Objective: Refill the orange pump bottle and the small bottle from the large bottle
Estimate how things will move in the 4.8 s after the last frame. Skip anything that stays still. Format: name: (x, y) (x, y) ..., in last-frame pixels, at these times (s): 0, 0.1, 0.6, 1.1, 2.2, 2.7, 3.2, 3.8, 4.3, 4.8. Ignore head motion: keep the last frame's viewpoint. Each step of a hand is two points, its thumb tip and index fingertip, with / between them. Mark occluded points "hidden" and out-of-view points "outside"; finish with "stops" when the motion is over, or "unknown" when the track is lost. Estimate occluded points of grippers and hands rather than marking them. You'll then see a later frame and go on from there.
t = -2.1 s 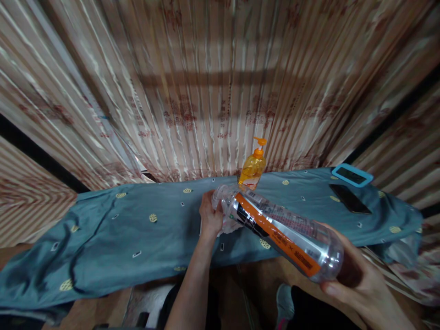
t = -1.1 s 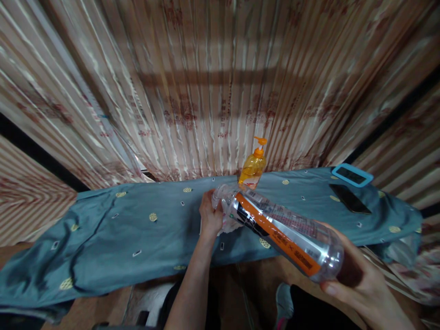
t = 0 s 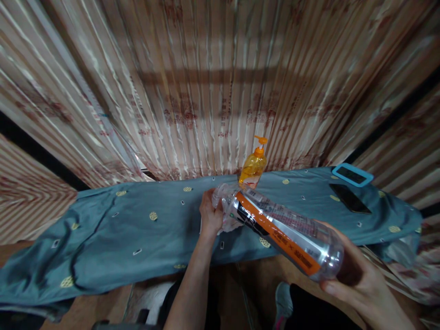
right hand: (312, 274)/(317, 225) (312, 274)/(316, 226) (315, 274)/(318, 225) (314, 275)/(316, 226) (295, 269)/(303, 214) (311, 276)/(319, 226) stops

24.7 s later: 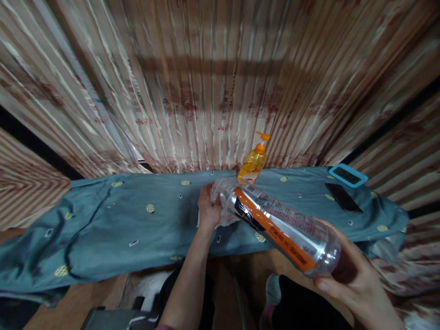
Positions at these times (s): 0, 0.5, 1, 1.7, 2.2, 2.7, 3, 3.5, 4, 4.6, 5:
large clear bottle with orange label: (280, 229) (279, 228) (280, 228) (280, 229) (282, 228) (285, 229) (287, 227) stops

